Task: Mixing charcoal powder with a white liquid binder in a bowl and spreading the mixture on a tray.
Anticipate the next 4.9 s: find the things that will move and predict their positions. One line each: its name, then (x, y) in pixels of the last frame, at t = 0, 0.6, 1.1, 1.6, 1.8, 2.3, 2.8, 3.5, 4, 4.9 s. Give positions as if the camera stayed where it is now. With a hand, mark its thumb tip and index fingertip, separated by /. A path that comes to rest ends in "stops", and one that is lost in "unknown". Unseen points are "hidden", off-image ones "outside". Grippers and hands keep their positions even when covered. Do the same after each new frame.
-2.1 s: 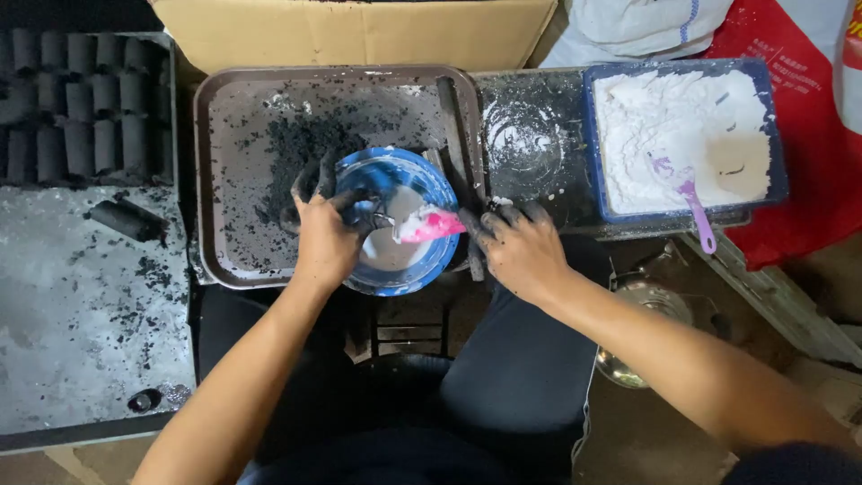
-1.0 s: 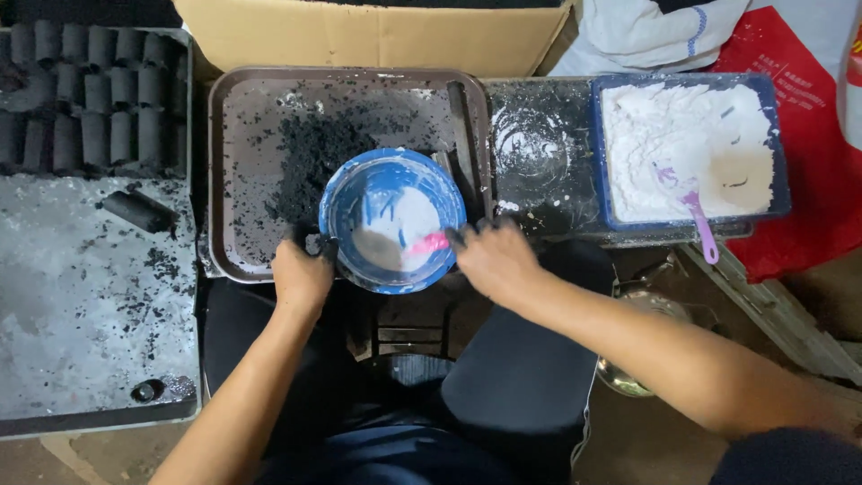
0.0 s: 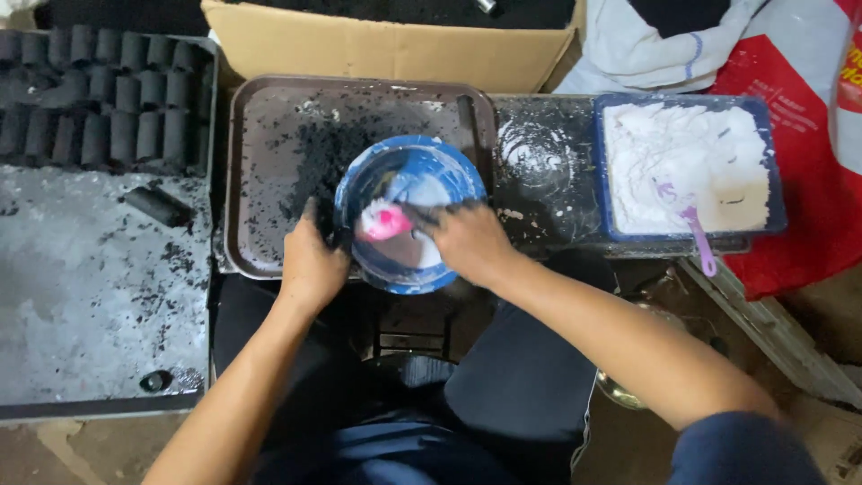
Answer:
blue plastic bowl: (409, 213) (381, 198) (369, 199) (362, 191) (357, 197) (348, 185) (356, 183) (358, 184) (353, 186) (336, 169)
pink plastic spoon: (395, 220) (424, 205) (406, 234) (389, 225) (415, 199) (414, 175) (392, 236) (381, 248) (354, 194) (376, 201)
left hand: (339, 227)/(326, 206) (318, 223)/(310, 210) (306, 230)/(298, 219) (293, 220)/(284, 214) (292, 222)/(285, 215) (291, 219)/(282, 218) (305, 218)/(298, 212) (306, 224)/(301, 216) (288, 210)/(276, 198) (262, 194)/(251, 187)
right hand: (429, 227)/(421, 228) (464, 235)/(468, 239) (435, 254)/(442, 251) (428, 249)/(436, 247) (456, 214)/(463, 220) (448, 195)/(456, 211) (417, 248)/(428, 251) (420, 253)/(427, 257) (405, 189)/(402, 192) (417, 197)/(407, 197)

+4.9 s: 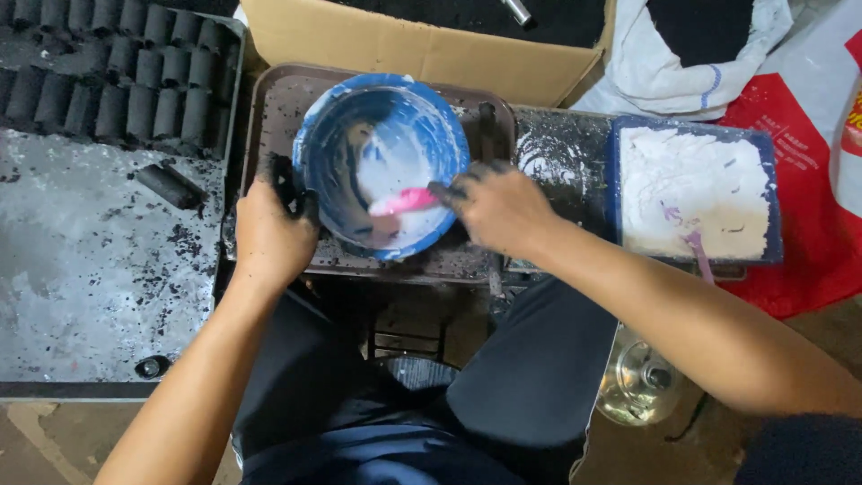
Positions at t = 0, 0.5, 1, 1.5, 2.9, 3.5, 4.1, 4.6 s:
blue plastic bowl: (381, 166) (378, 168) (398, 171) (393, 179) (407, 158) (392, 168) (400, 188) (376, 186)
pink plastic spoon: (415, 201) (410, 217) (384, 167) (409, 148) (392, 173) (423, 151) (401, 154) (396, 149)
left hand: (308, 184)/(295, 176) (311, 178)/(297, 160) (325, 182)/(313, 162) (319, 189)/(308, 169) (325, 176)/(307, 152) (320, 200)/(301, 174) (324, 208)/(309, 190) (298, 211)/(288, 199)
right hand: (457, 200)/(446, 200) (447, 220)/(446, 221) (434, 172)/(436, 174) (466, 153)/(458, 149) (440, 222)/(445, 209) (470, 211)/(464, 188) (449, 220)/(444, 194) (463, 168)/(425, 150)

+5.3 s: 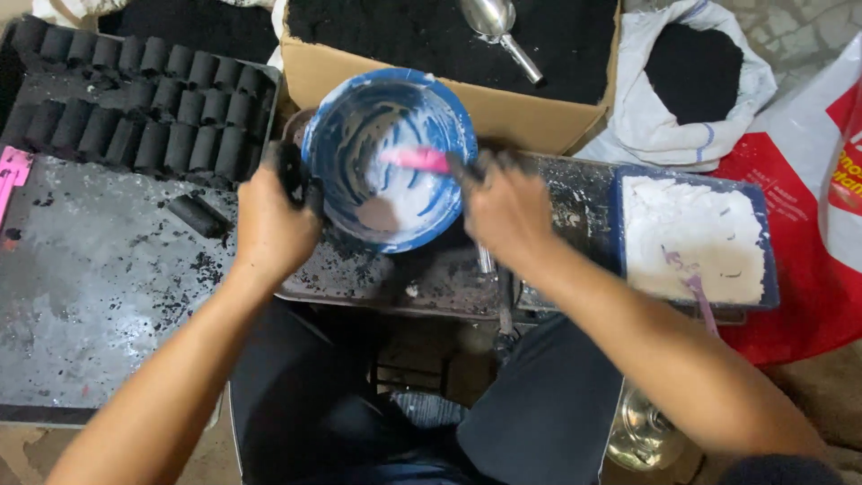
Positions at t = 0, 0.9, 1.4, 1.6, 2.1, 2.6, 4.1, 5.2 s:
blue plastic bowl: (388, 159) (347, 95) (353, 89) (361, 84) (361, 78) (360, 82) (366, 35) (382, 75)
pink plastic spoon: (426, 160) (401, 87) (395, 70) (401, 65) (404, 58) (403, 60) (379, 85) (412, 124)
left hand: (317, 170)/(308, 159) (276, 106)/(267, 88) (273, 110)/(271, 74) (277, 99)/(279, 67) (276, 107)/(279, 67) (277, 105)/(281, 65) (268, 102)/(260, 22) (289, 135)/(293, 93)
right hand: (476, 197)/(462, 179) (455, 124)/(427, 77) (451, 108)/(416, 56) (460, 98)/(425, 49) (458, 73)/(460, 84) (464, 93)/(456, 81) (426, 142)/(418, 119) (454, 155)/(462, 165)

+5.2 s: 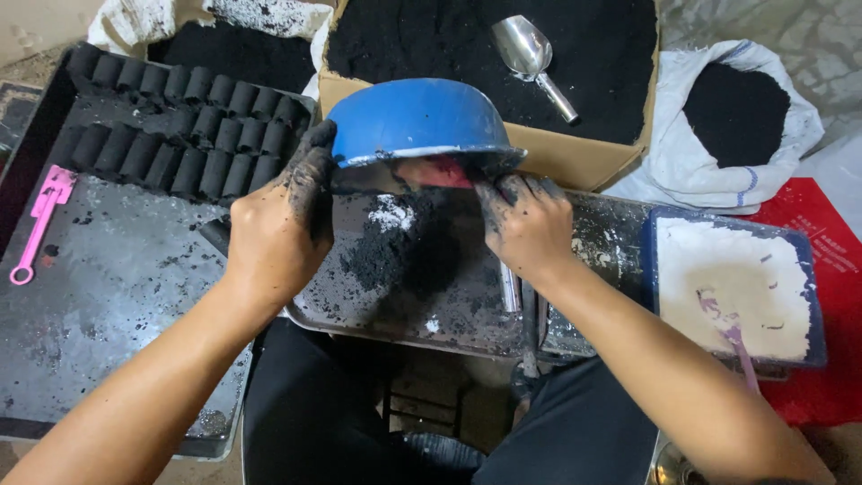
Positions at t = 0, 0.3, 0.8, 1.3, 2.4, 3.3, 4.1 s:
blue plastic bowl: (420, 132) (429, 132) (456, 163) (443, 167) (468, 172) (421, 169) (477, 187)
pink plastic spoon: (444, 172) (438, 209) (450, 185) (474, 202) (439, 209) (459, 234) (521, 268)
left hand: (322, 188)/(330, 151) (326, 190)/(336, 146) (346, 216)/(350, 180) (346, 222)/(347, 189) (371, 230)/(375, 195) (332, 228)/(339, 205) (401, 228)/(389, 217)
right hand: (487, 205)/(494, 216) (484, 249)/(476, 234) (488, 223)/(476, 209) (510, 266)/(510, 248) (449, 281)/(450, 264) (495, 275)/(499, 283) (536, 291)/(533, 283)

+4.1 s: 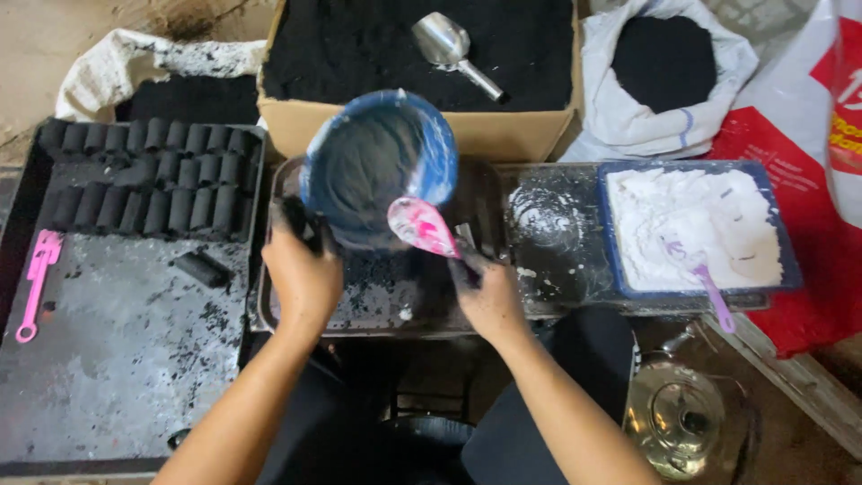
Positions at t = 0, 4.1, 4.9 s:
pink plastic spoon: (431, 233) hidden (415, 175)
left hand: (316, 217)/(303, 209) (345, 261)/(351, 250) (323, 267)/(314, 254)
right hand: (446, 251)/(446, 245) (333, 45)/(339, 29) (311, 185)/(321, 173)

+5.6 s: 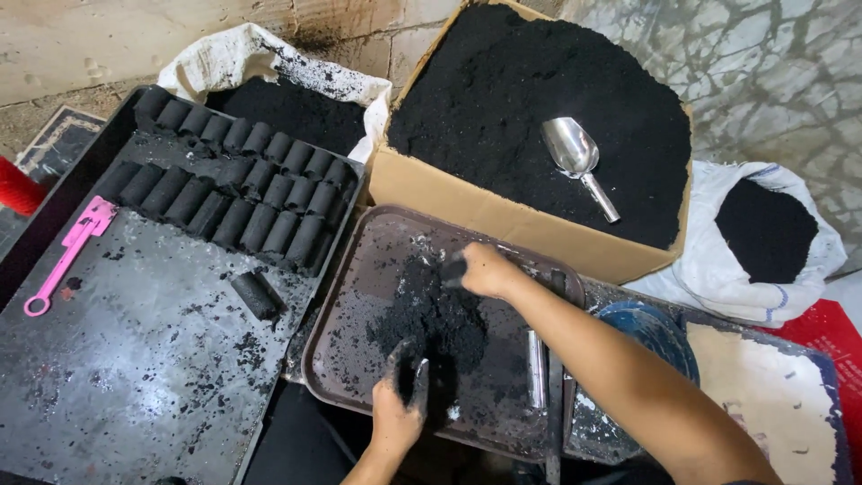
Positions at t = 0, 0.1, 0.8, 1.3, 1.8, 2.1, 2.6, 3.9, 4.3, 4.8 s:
pile of damp charcoal powder: (431, 323) (431, 323) (430, 327) (440, 309) (439, 316) (442, 319) (433, 323) (426, 329) (434, 320) (428, 312)
left hand: (425, 367)/(412, 338) (424, 366)/(410, 339) (423, 367)/(412, 339) (429, 364)/(410, 286) (418, 324)/(440, 272) (403, 340)/(441, 280) (405, 328)/(420, 294) (404, 346)/(412, 304) (392, 354)/(400, 314) (376, 352)/(379, 305)
right hand: (443, 287)/(444, 273) (443, 277)/(442, 272) (455, 292)/(429, 278) (458, 354)/(466, 280) (465, 323)/(461, 299) (452, 341)/(455, 272) (456, 321)/(446, 301) (458, 324)/(450, 307) (436, 281)/(438, 256) (444, 304)/(457, 293)

